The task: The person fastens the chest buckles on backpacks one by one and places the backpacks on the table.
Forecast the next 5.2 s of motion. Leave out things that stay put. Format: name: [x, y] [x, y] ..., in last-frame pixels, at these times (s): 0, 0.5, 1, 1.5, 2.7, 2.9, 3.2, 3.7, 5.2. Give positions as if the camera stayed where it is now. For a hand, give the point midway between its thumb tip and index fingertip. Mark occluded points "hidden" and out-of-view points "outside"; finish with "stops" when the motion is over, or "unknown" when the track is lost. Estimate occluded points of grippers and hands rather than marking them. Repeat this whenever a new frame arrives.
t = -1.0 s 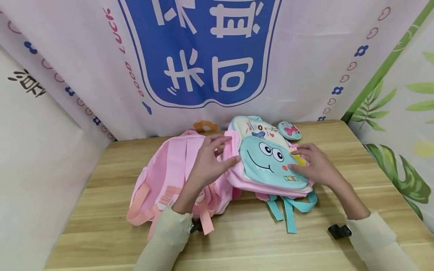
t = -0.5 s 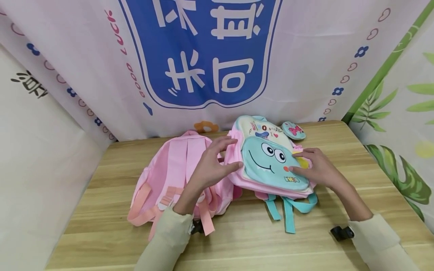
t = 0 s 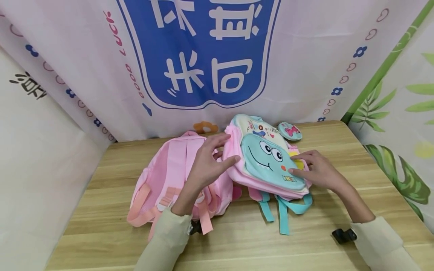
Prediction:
pink backpack with teal straps and cartoon face: [267, 158] [262, 155] [257, 155] [251, 152] [249, 151] [250, 151] [252, 151] [254, 151] [276, 148]
left hand: [229, 146] [232, 141] [236, 132] [236, 124] [240, 121] [241, 121] [243, 122] [245, 121] [279, 133]
right hand: [284, 165] [278, 164] [271, 164] [264, 165] [260, 169] [260, 167] [262, 155] [264, 129] [288, 127]

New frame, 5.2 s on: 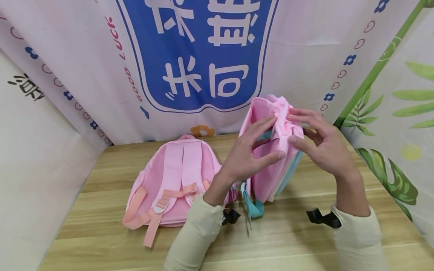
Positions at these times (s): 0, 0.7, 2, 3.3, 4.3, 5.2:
pink backpack with teal straps and cartoon face: [271, 149] [283, 150] [290, 154] [275, 166] stops
left hand: [274, 135] [266, 138] [245, 156] [241, 176] [239, 172] [230, 161]
right hand: [283, 130] [301, 130] [326, 138] [309, 170] [295, 159] [249, 169]

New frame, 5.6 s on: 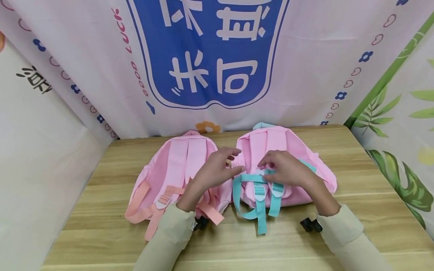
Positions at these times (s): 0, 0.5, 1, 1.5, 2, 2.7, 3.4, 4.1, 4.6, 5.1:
left hand: [237, 160] [237, 161] [238, 162] [243, 164] [249, 166] [273, 164] [309, 174] [284, 178] [279, 180] [278, 177]
right hand: [255, 173] [261, 173] [273, 176] [290, 175] [292, 173] [306, 163] [307, 162] [305, 164] [304, 166] [299, 171]

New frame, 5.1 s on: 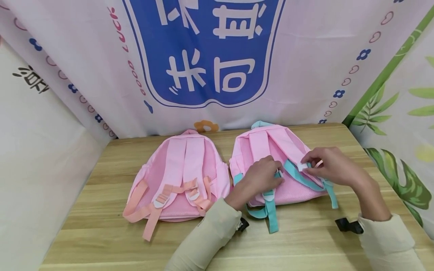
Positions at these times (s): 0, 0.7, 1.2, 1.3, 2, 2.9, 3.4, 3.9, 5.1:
left hand: [276, 176] [265, 175] [265, 175] [267, 173] [274, 164] [274, 160] [277, 163] [276, 164] [274, 160]
right hand: [297, 169] [292, 174] [288, 174] [288, 173] [288, 166] [290, 160] [285, 164] [286, 165] [287, 160]

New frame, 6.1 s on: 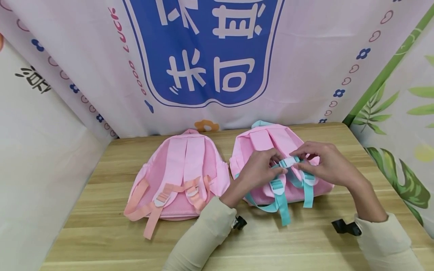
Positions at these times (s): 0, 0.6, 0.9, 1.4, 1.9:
left hand: [279, 167] [278, 169] [277, 174] stops
right hand: [286, 163] [286, 169] [284, 173] [283, 176] [282, 177]

